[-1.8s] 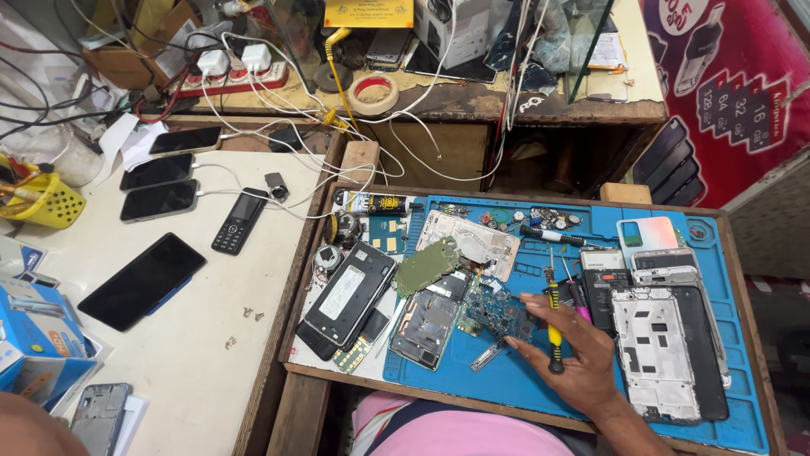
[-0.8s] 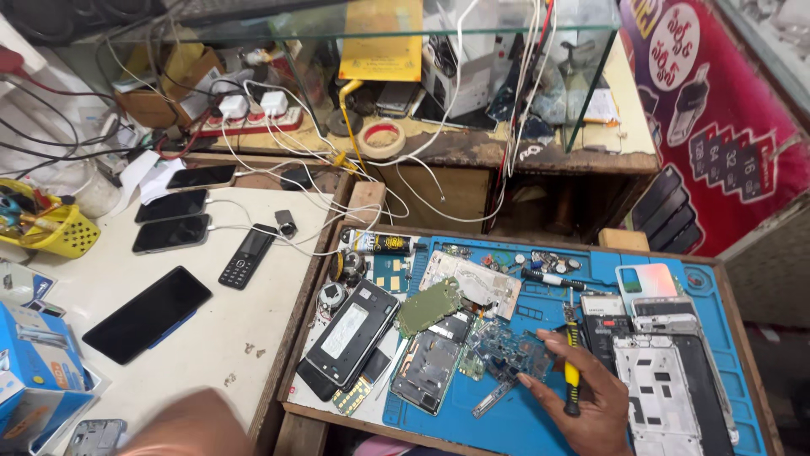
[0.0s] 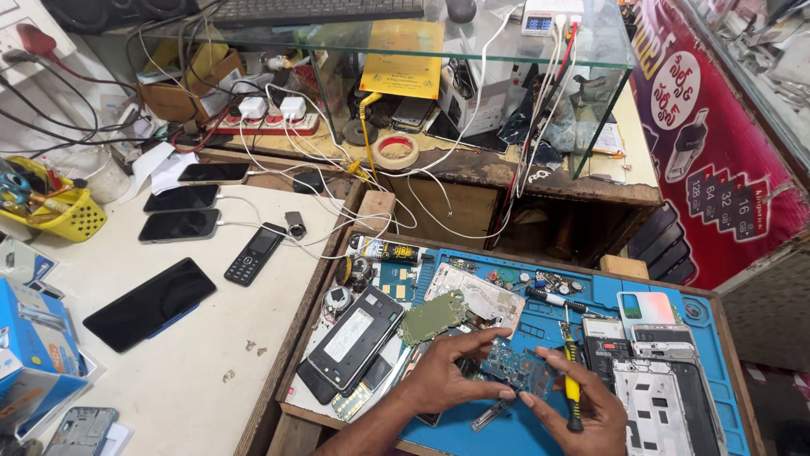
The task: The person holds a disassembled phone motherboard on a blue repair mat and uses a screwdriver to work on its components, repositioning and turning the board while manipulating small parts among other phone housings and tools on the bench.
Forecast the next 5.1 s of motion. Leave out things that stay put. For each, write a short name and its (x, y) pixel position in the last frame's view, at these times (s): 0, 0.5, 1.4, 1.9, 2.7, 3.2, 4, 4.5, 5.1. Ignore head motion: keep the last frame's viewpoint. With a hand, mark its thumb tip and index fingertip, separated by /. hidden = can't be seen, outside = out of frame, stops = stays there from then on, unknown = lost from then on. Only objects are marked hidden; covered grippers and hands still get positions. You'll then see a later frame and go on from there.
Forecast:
blue phone motherboard: (514, 367) (473, 345) (467, 338) (465, 341) (462, 338) (462, 341) (465, 343) stops
yellow and black screwdriver: (572, 381) (545, 376) (518, 386) stops
left hand: (507, 400)/(511, 330) (471, 362)/(460, 319) (465, 350)/(459, 315) (465, 354)/(456, 322) (465, 353)/(451, 324) (462, 350)/(453, 323) (467, 357)/(469, 322) stops
right hand: (530, 400)/(550, 357) (517, 384)/(531, 350) (503, 381)/(499, 357) (504, 385)/(496, 363) stops

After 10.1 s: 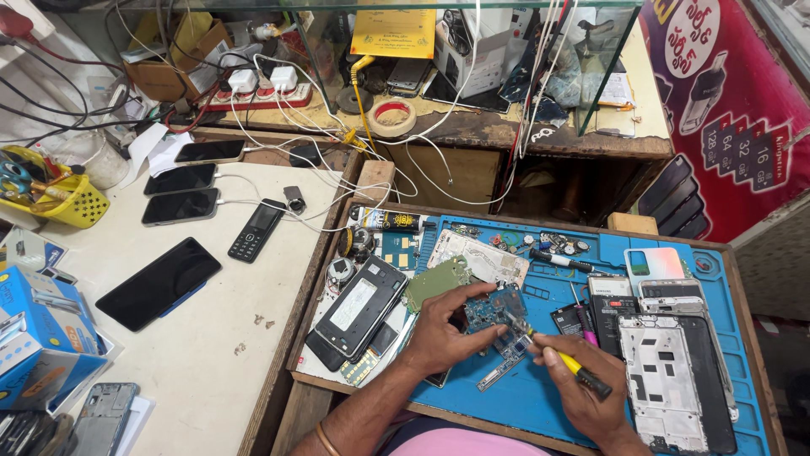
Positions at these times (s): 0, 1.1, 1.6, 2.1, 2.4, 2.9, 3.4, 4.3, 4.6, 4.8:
blue phone motherboard: (500, 315) (509, 339) (514, 343) (513, 350) (513, 353) (513, 352) (513, 355) (512, 355) (509, 354) (507, 350)
yellow and black screwdriver: (570, 362) (568, 345) (572, 349) (564, 352) (564, 354) (565, 353) (561, 350) stops
left hand: (501, 333)/(497, 287) (504, 369)/(511, 317) (505, 372)/(508, 321) (502, 377)/(503, 335) (502, 380)/(501, 337) (501, 378)/(502, 336) (499, 381)/(503, 339) (499, 382)/(504, 343) (497, 380)/(501, 340) (497, 375)/(502, 338)
right hand: (551, 353)/(541, 337) (533, 358)/(544, 324) (527, 371)/(544, 331) (523, 385)/(534, 338) (523, 382)/(536, 337) (523, 382)/(538, 336) (519, 390)/(533, 338) (518, 388)/(528, 336) (518, 387)/(527, 336) (517, 381)/(529, 334)

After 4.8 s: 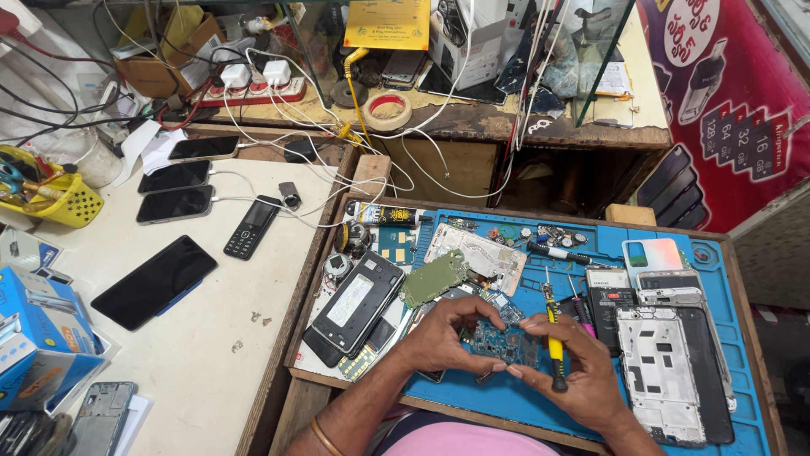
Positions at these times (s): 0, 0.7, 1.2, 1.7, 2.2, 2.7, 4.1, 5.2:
blue phone motherboard: (505, 343) (514, 324) (518, 322) (518, 321) (515, 339) (505, 344) (502, 346) (509, 337)
yellow and black screwdriver: (554, 342) (568, 338) (575, 334) (578, 334) (564, 342) (554, 346) (543, 347) (558, 331)
left hand: (495, 369)/(499, 331) (493, 344)/(498, 294) (490, 338)/(493, 289) (488, 335)/(492, 279) (485, 352)/(500, 293) (493, 342)/(497, 313) (505, 336)/(504, 317) (504, 368)/(508, 302)
right hand: (515, 375)/(526, 327) (522, 355)/(544, 320) (529, 351)/(552, 311) (531, 352)/(556, 313) (522, 371)/(538, 328) (515, 374)/(528, 331) (506, 375)/(517, 333) (523, 363)/(534, 320)

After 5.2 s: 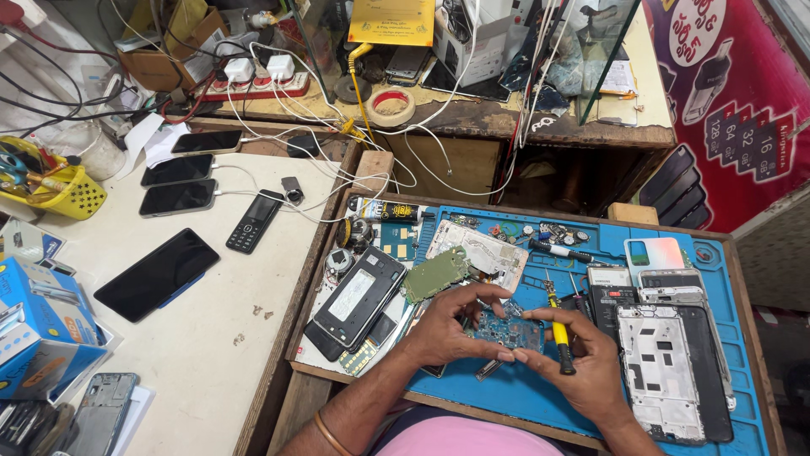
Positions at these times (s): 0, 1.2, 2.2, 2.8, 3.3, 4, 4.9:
blue phone motherboard: (509, 332) (507, 333) (519, 322) (525, 316) (525, 317) (525, 316) (515, 327)
yellow and black screwdriver: (558, 327) (552, 327) (573, 323) (582, 329) (581, 330) (579, 328) (563, 327)
left hand: (503, 363)/(508, 297) (498, 362)/(503, 305) (495, 339)/(498, 294) (490, 326)/(494, 290) (488, 319)/(494, 286) (489, 317)/(498, 285) (493, 347)/(501, 291)
right hand: (522, 357)/(534, 315) (517, 363)/(528, 315) (530, 353)/(550, 309) (533, 345)/(562, 309) (531, 348)/(561, 311) (530, 348)/(556, 311) (525, 361)/(540, 319)

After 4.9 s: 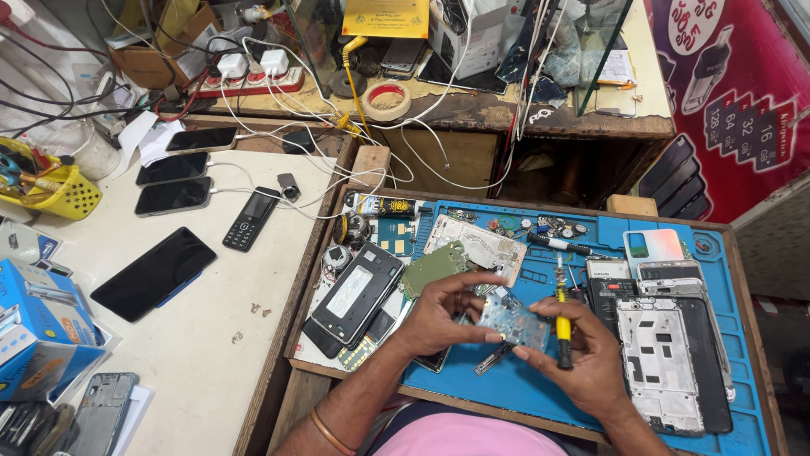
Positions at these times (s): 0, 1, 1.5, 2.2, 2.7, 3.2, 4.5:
left hand: (492, 341)/(499, 284) (496, 348)/(505, 300) (493, 352)/(503, 296) (495, 358)/(509, 300) stops
right hand: (523, 355)/(539, 312) (513, 355)/(533, 319) (512, 356)/(532, 322) (515, 361)/(528, 320) (515, 360)/(524, 319) (514, 356)/(523, 318) (517, 360)/(529, 322)

